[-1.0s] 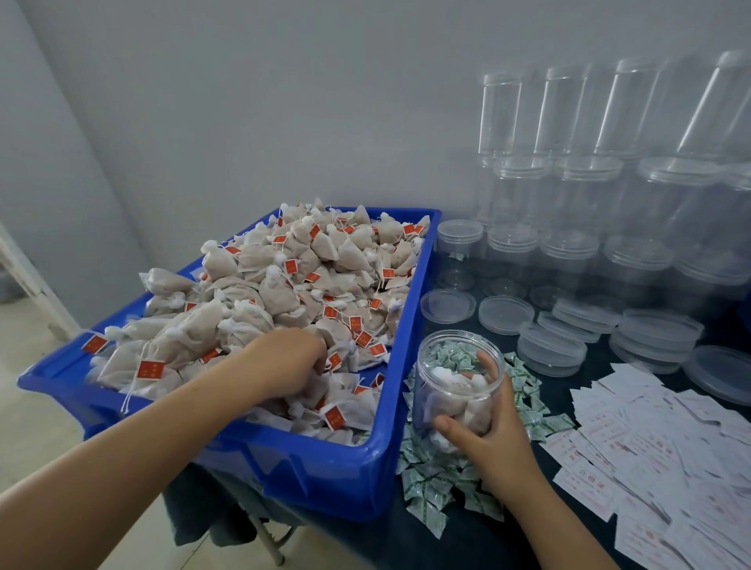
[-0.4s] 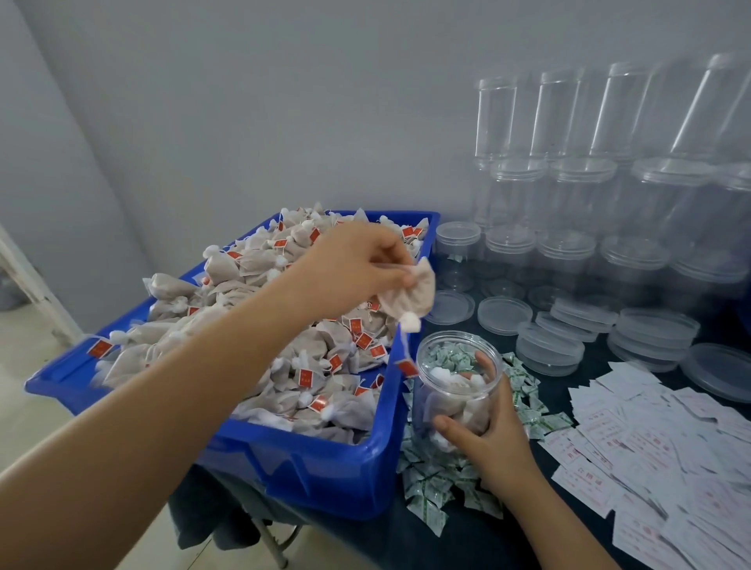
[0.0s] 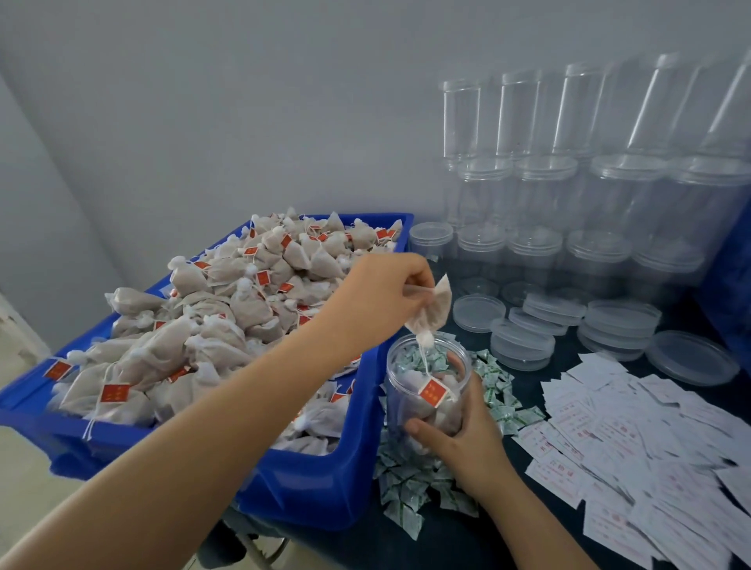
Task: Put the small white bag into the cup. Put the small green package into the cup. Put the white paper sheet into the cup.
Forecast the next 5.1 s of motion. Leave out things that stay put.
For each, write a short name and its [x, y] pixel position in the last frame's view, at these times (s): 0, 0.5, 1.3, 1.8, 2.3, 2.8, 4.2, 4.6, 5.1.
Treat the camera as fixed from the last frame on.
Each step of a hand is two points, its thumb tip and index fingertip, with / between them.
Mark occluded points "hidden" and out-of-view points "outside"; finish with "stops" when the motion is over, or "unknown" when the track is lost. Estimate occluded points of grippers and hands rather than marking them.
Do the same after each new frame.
clear plastic cup: [427, 394] [441, 392] [606, 455] [602, 461] [603, 462] [601, 458] outside outside outside
small white bag with red tag: [431, 308] [438, 358] [601, 410] [600, 420] [607, 433] [601, 423] outside outside outside
small green packet: hidden hidden hidden [480, 440] [524, 431] [581, 420] outside outside outside
left hand: [431, 288]/[431, 293] [439, 304]/[430, 307] [509, 478]/[483, 451] [496, 455]/[489, 439] [632, 396]/[629, 411] [622, 364]/[621, 352] [658, 441]/[661, 441] [645, 425]/[647, 429] [657, 450]/[636, 427]
right hand: [398, 438]/[439, 349] [411, 431]/[456, 342] [567, 499]/[617, 398] [576, 508]/[616, 408] [566, 497]/[609, 403] [566, 500]/[612, 402] outside outside outside

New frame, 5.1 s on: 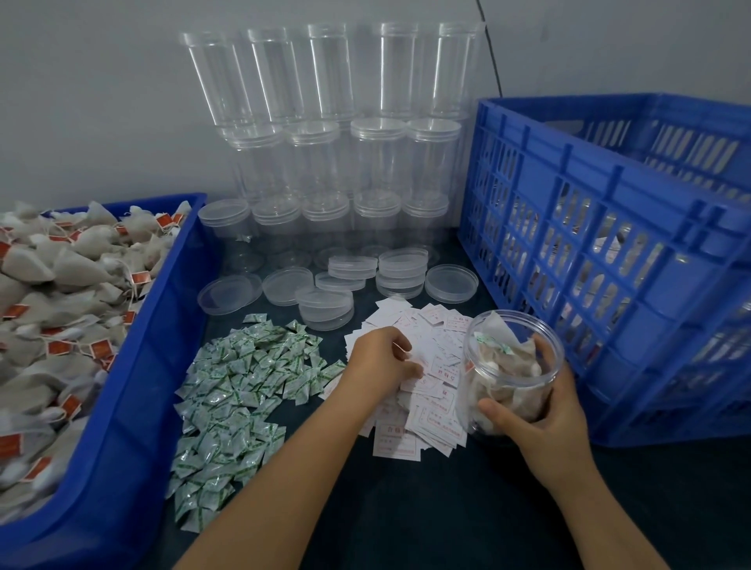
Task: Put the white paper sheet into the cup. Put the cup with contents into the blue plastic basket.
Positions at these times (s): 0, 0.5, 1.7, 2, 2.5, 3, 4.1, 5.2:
clear plastic cup: [508, 375] [508, 375] [506, 371] [520, 354] [567, 160] outside [651, 168] [627, 172]
small white bag with red tag: [501, 343] [501, 343] [499, 340] [518, 321] [574, 72] hidden hidden hidden
small green packet: [502, 348] [502, 348] [505, 347] [519, 330] hidden hidden hidden hidden
white printed paper slip: [410, 365] [413, 331] [522, 391] [543, 335] [604, 163] [692, 1] [656, 178] [628, 180]
left hand: [424, 363]/[411, 350] [407, 319]/[403, 328] [514, 449]/[482, 314] [527, 419]/[514, 318] [586, 265]/[529, 143] [516, 197]/[499, 143] [500, 236]/[497, 189] [478, 236]/[474, 191]
right hand: [470, 409]/[527, 340] [479, 415]/[521, 341] [466, 399]/[530, 317] [500, 382]/[549, 255] [575, 113]/[505, 57] outside [630, 133]/[667, 97] [609, 131]/[645, 111]

